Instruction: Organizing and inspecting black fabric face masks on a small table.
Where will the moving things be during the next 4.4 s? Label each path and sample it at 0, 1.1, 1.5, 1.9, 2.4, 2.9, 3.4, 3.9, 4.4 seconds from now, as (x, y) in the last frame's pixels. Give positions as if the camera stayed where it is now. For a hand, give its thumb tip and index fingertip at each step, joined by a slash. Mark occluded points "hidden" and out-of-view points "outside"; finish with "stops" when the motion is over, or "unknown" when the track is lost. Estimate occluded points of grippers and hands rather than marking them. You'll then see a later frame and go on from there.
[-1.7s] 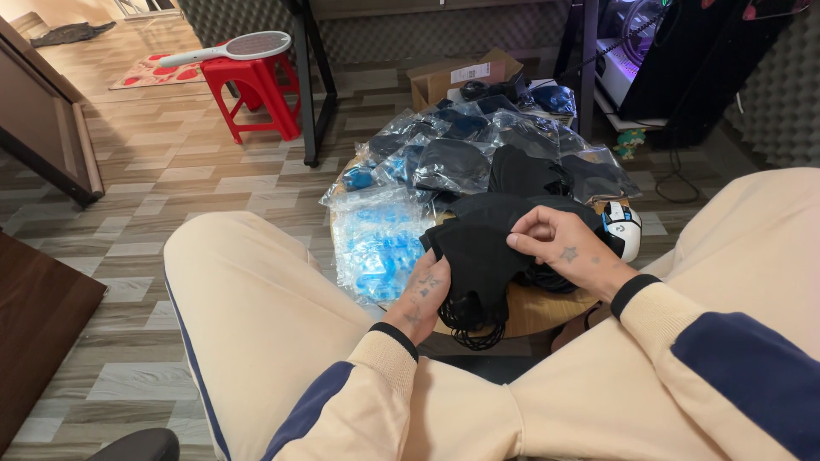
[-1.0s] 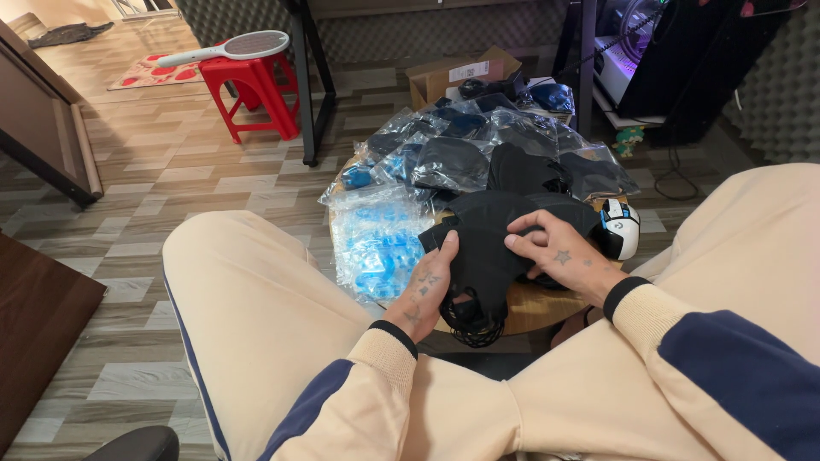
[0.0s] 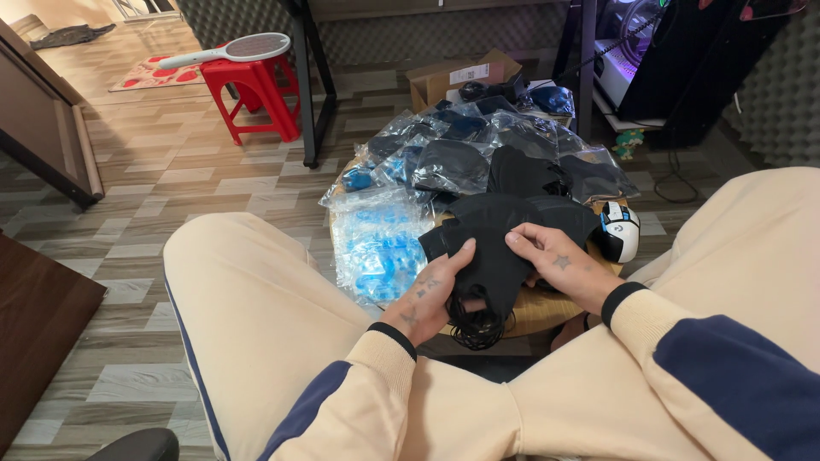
stack of black fabric face masks: (479, 266) (461, 266) (461, 267) (461, 266) (453, 261) (468, 271) (474, 270) (480, 267) (482, 266)
black fabric face mask: hidden hidden (522, 230) (508, 227) (536, 213) (480, 259) (482, 261) hidden hidden
left hand: (478, 234)/(483, 242) (436, 241)/(427, 251) (435, 238)/(425, 251) (436, 240)/(428, 250) (423, 237)/(414, 248) (468, 233)/(471, 247) (453, 213)/(463, 243) (451, 214)/(467, 224) (444, 213)/(472, 211)
right hand: (508, 237)/(498, 249) (501, 248)/(498, 242) (504, 245)/(504, 236) (523, 219)/(522, 205) (564, 191)/(562, 184) (511, 244)/(510, 234) (514, 251)/(515, 242) (508, 241)/(497, 251) (504, 244)/(488, 258)

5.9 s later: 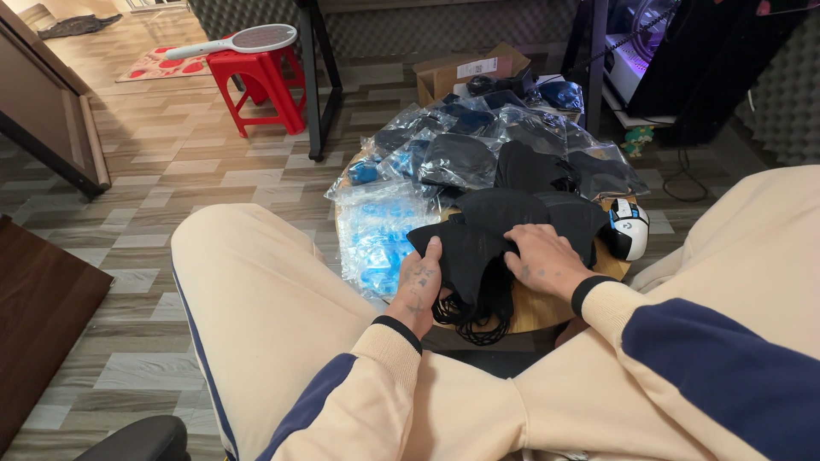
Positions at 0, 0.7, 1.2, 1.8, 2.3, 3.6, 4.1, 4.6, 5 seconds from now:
stack of black fabric face masks: (465, 261) (467, 262) (464, 258) (476, 263) (484, 265) (491, 264) (474, 261) (467, 258) (466, 259)
black fabric face mask: hidden (524, 225) (532, 215) (484, 255) (489, 257) hidden hidden hidden hidden
left hand: (436, 238)/(422, 253) (434, 241)/(422, 256) (434, 236)/(420, 249) (473, 232)/(462, 235) (469, 203)/(466, 232) (464, 210)/(486, 220) (449, 232)/(435, 245) (437, 236)/(423, 248) (435, 237)/(422, 249)
right hand: (510, 254)/(508, 235) (520, 234)/(522, 227) (566, 204)/(563, 193) (519, 244)/(520, 237) (522, 246)/(526, 243) (516, 232)/(507, 250) (520, 230)/(516, 227) (512, 243)/(508, 227) (510, 243)/(506, 235)

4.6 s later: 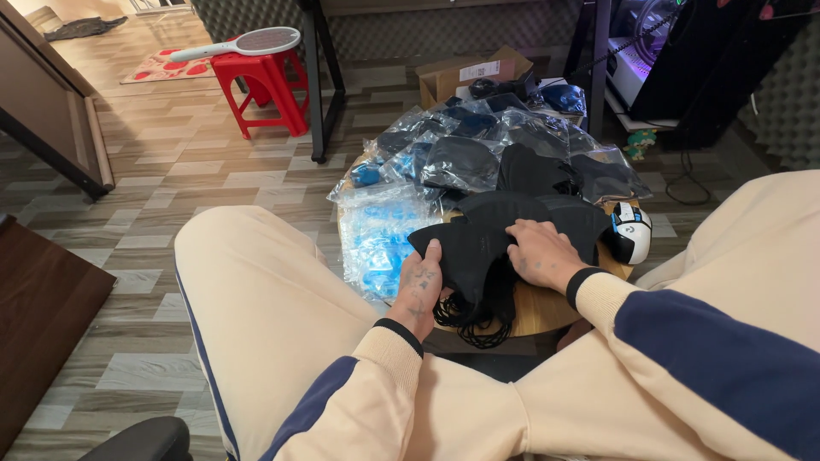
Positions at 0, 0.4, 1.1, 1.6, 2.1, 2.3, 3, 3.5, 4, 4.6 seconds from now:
stack of black fabric face masks: (468, 261) (467, 262) (465, 262) (461, 259) (478, 267) (480, 269) (489, 267) (493, 266) (489, 264) (475, 263)
black fabric face mask: hidden hidden (512, 225) (519, 242) (489, 258) (491, 260) (492, 260) hidden hidden hidden
left hand: (438, 239)/(424, 251) (436, 240)/(422, 252) (436, 239)/(420, 253) (437, 230)/(422, 242) (472, 225)/(462, 232) (476, 226)/(471, 232) (464, 214)/(472, 221) (453, 209)/(481, 208) (485, 229)/(489, 237) (440, 244)/(426, 254)
right hand: (512, 246)/(508, 229) (510, 246)/(506, 238) (532, 223)/(532, 207) (547, 223)/(538, 218) (518, 239)/(517, 232) (518, 241)/(519, 236) (518, 234)/(507, 242) (519, 233)/(505, 250) (515, 234)/(508, 246) (524, 240)/(519, 235)

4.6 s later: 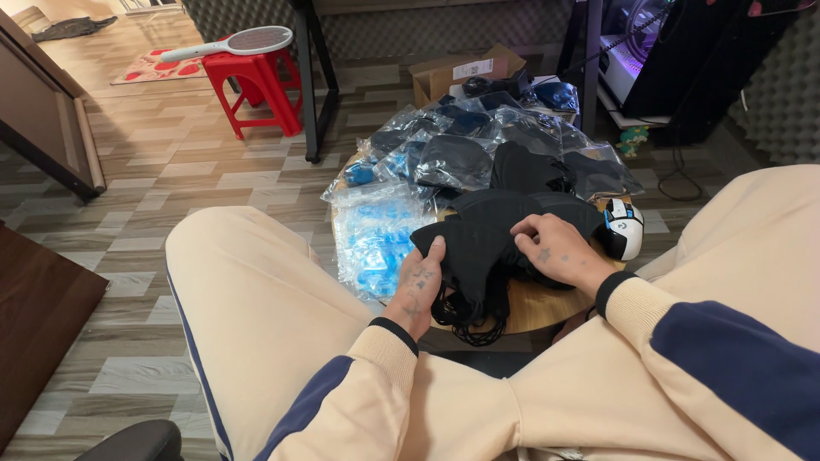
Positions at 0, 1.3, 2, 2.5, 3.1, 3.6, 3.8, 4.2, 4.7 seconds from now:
black fabric face mask: hidden (520, 227) (524, 231) (480, 257) (487, 256) hidden hidden hidden hidden
left hand: (435, 242)/(421, 252) (433, 241)/(413, 253) (432, 226)/(417, 236) (472, 225)/(461, 228) (470, 214)/(454, 234) (441, 201)/(469, 194) (442, 202)/(471, 198) (452, 209)/(476, 216) (459, 229)/(448, 246)
right hand: (519, 237)/(514, 232) (518, 231)/(519, 227) (549, 210)/(542, 202) (512, 238)/(515, 234) (510, 236)/(511, 229) (512, 230)/(499, 245) (510, 231)/(496, 249) (508, 230)/(498, 250) (516, 225)/(513, 237)

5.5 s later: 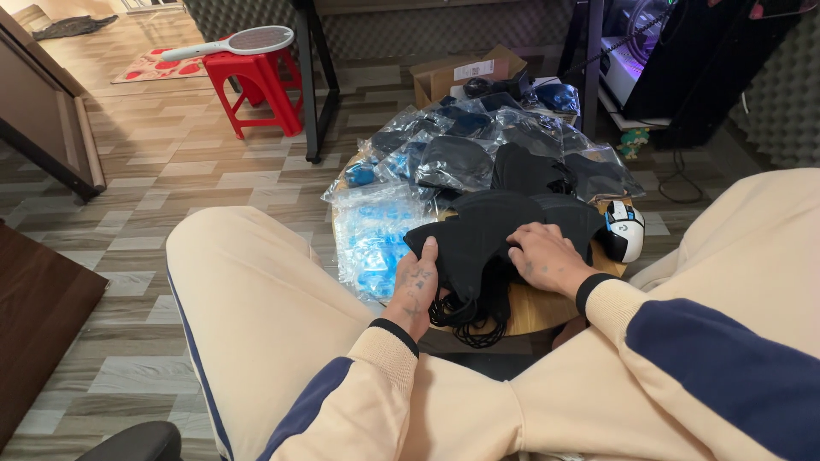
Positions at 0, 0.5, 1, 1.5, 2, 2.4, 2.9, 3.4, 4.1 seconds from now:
stack of black fabric face masks: (464, 257) (464, 256) (459, 254) (462, 261) (475, 267) (481, 268) (488, 258) (490, 260) (473, 258)
black fabric face mask: hidden hidden (520, 221) (495, 265) (487, 258) (491, 260) hidden hidden hidden
left hand: (436, 233)/(416, 252) (435, 238)/(417, 254) (426, 238)/(411, 251) (443, 225)/(425, 238) (471, 228)/(463, 231) (479, 209)/(467, 229) (441, 203)/(462, 196) (448, 207)/(471, 203) (450, 234)/(428, 248)
right hand: (512, 249)/(509, 240) (508, 243)/(511, 240) (550, 205)/(545, 193) (526, 240)/(515, 236) (516, 239)/(520, 238) (516, 240)/(521, 234) (514, 229)/(499, 239) (512, 231)/(497, 247) (523, 231)/(516, 229)

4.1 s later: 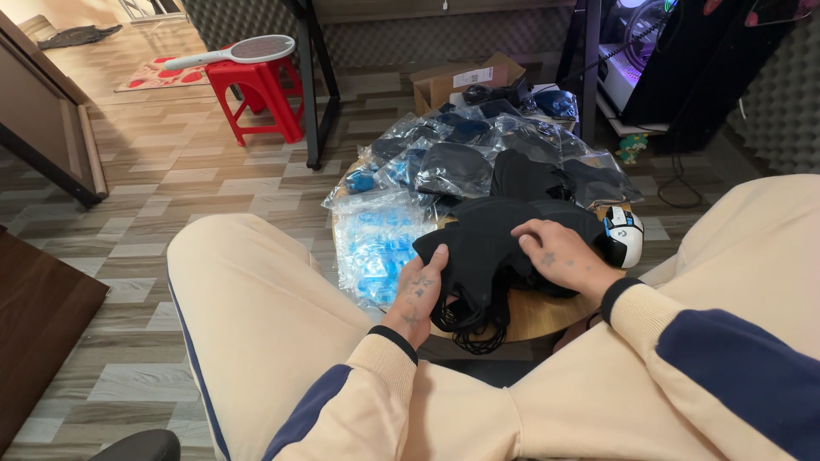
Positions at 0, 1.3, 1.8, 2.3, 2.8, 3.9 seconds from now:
black fabric face mask: hidden hidden hidden (514, 232) (496, 231) (477, 258)
left hand: (449, 239)/(428, 253) (439, 245)/(416, 256) (433, 247)/(412, 258) (433, 247)/(415, 258) (433, 243)/(412, 254) (462, 227)/(451, 236)
right hand: (523, 236)/(516, 233) (504, 246)/(503, 242) (506, 239)/(508, 239) (509, 253)/(523, 224) (521, 227)/(521, 214) (505, 241)/(512, 236)

